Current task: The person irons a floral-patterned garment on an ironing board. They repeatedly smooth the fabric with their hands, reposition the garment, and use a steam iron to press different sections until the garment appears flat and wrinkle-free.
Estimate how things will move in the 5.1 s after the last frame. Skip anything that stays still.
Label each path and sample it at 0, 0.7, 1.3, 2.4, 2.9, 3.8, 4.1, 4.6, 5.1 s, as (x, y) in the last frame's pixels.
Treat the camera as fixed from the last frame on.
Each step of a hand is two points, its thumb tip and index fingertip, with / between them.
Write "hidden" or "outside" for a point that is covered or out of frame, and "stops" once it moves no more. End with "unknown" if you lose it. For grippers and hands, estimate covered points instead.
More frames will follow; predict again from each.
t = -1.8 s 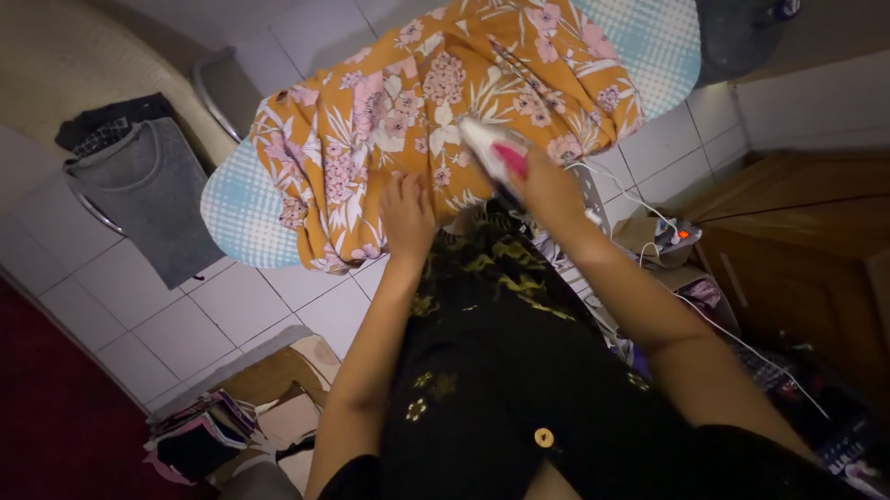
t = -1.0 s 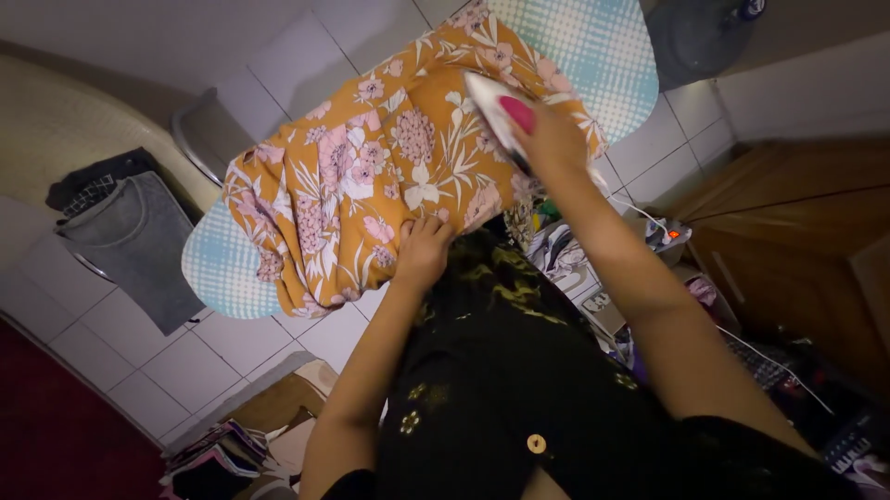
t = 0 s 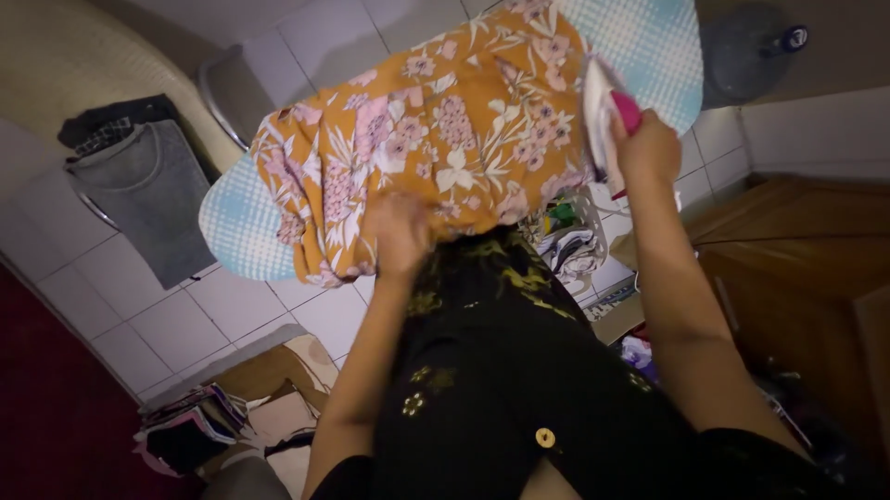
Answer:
white and pink steam iron: (612, 122) (426, 164) (465, 137) (409, 172) (383, 234) (383, 159) (375, 217) (442, 152) (332, 148)
orange floral garment: (424, 142) (451, 157) (471, 146) (474, 146) (477, 147) (477, 135) (480, 129) (476, 130) (473, 155)
left hand: (421, 212)/(413, 195) (256, 215)/(245, 209) (435, 234)/(428, 221) (393, 252)/(391, 242) (296, 233)/(289, 234) (307, 257)/(288, 246) (285, 241)/(283, 242) (297, 173)/(291, 174) (279, 265)/(281, 269)
right hand: (608, 114)/(631, 118) (427, 172)/(448, 161) (467, 139)/(491, 138) (420, 177)/(440, 157) (387, 238)/(399, 218) (380, 171)/(394, 152) (378, 212)/(398, 194) (439, 153)/(458, 140) (329, 151)/(346, 136)

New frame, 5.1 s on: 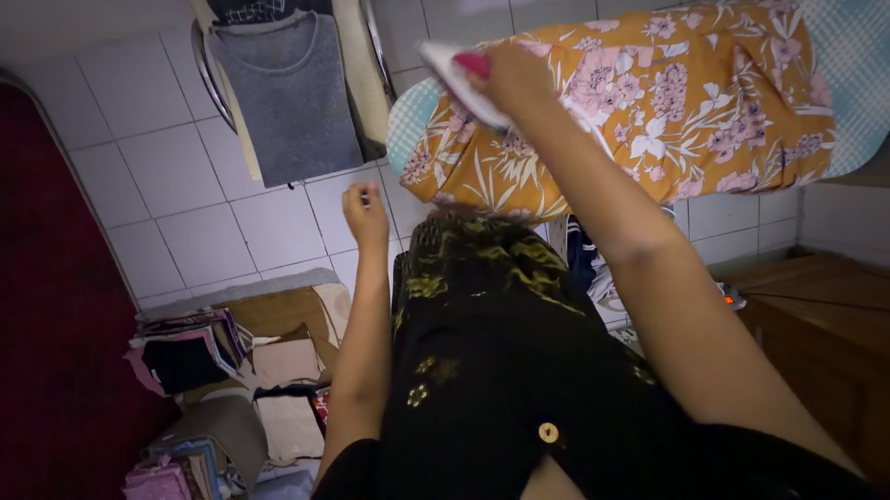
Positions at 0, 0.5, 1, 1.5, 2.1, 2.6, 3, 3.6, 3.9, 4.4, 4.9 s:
white and pink steam iron: (470, 81) (444, 182) (510, 81) (643, 121) (609, 136) (537, 138) (515, 164) (669, 135) outside (843, 14) (843, 14)
orange floral garment: (623, 108) (623, 108) (623, 108) (626, 122) (602, 118) (575, 106) (568, 90) (569, 59) (586, 40) (589, 44) (590, 57)
left hand: (372, 184)/(371, 189) (335, 194)/(343, 193) (380, 162)/(384, 159) (463, 167)/(435, 152) (435, 162)/(437, 153) (420, 154)/(421, 148) (426, 155)/(427, 151) (427, 108)/(397, 98) (446, 77)/(435, 78) (451, 62)/(445, 61) (444, 121)/(442, 108)
right hand: (469, 82)/(486, 72) (445, 198)/(460, 182) (505, 92)/(528, 84) (637, 126)/(658, 123) (603, 143)/(621, 130) (537, 149)/(559, 144) (516, 164)/(538, 159) (672, 128)/(695, 121) (829, 9)/(847, 7) (756, 78)/(793, 74) (790, 102)/(782, 90)

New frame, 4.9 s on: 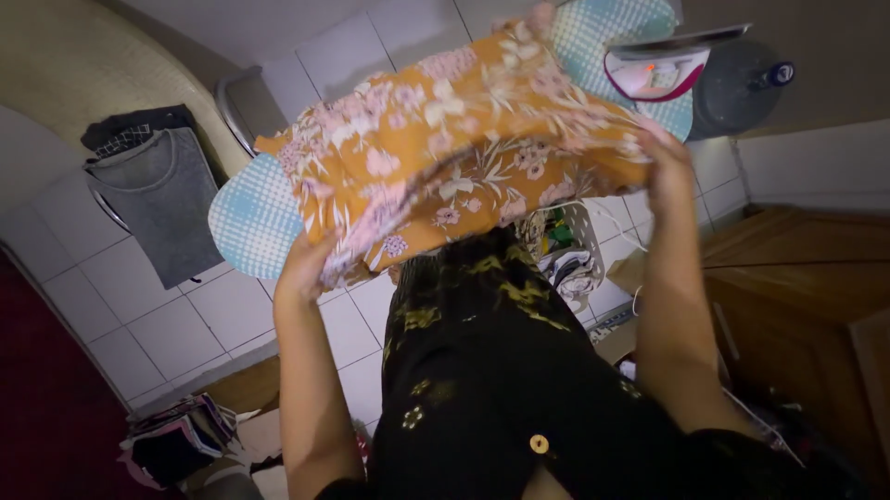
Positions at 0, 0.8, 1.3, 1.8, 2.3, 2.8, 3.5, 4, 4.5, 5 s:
white and pink steam iron: (661, 65) (667, 84) (469, 249) (521, 195) (527, 132) (411, 207) (354, 258) (371, 267) (368, 181) (406, 192)
orange floral garment: (452, 150) (437, 178) (432, 180) (427, 184) (428, 177) (423, 179) (423, 181) (423, 179) (419, 166) (420, 177)
left hand: (341, 231)/(339, 215) (343, 276)/(337, 278) (326, 248)/(327, 251) (322, 271)/(329, 283) (331, 247)/(317, 251) (277, 230)/(270, 238) (274, 243)/(273, 247) (303, 238)/(282, 238) (308, 230)/(287, 235) (339, 271)/(298, 269)
right hand: (642, 141)/(634, 129) (671, 85)/(697, 67) (470, 248)/(494, 238) (515, 190)/(531, 187) (513, 125)/(532, 120) (408, 212)/(427, 197) (358, 273)/(374, 251) (372, 266)/(392, 247) (370, 184)/(393, 168) (408, 195)/(428, 177)

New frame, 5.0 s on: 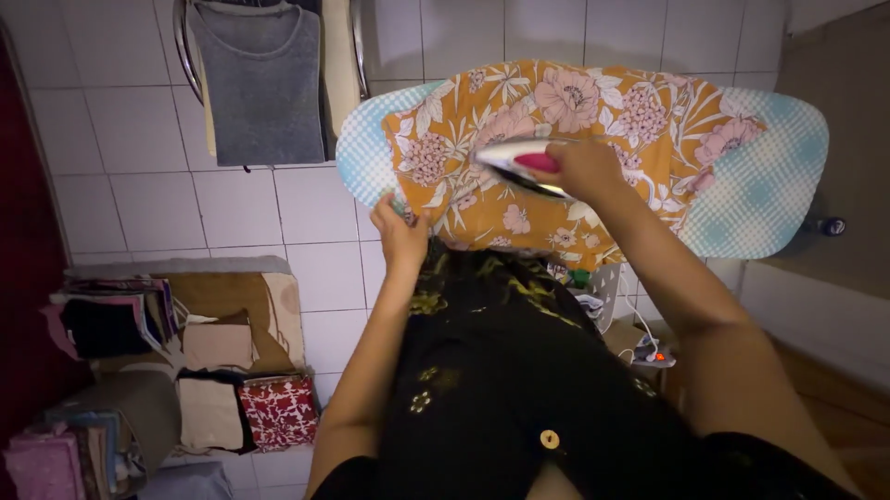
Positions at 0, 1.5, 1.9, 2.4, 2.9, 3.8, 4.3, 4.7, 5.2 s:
white and pink steam iron: (531, 164) (404, 116) (406, 147) (425, 182) (475, 108) (506, 171) (456, 120) (577, 130) (435, 88)
orange floral garment: (556, 156) (549, 161) (547, 172) (554, 176) (533, 166) (526, 159) (516, 154) (513, 152) (507, 144)
left hand: (425, 208)/(388, 189) (423, 207)/(417, 209) (406, 230)/(395, 222) (360, 242)/(349, 231) (421, 196)/(376, 184) (381, 213)/(379, 210) (395, 158)/(383, 129) (378, 107)/(378, 106) (367, 107)/(362, 107)
right hand: (528, 168)/(552, 161) (401, 124)/(420, 109) (404, 159)/(419, 140) (425, 195)/(446, 177) (474, 102)/(486, 90) (504, 176)/(527, 171) (452, 121)/(469, 110) (566, 135)/(590, 128) (438, 98)/(459, 91)

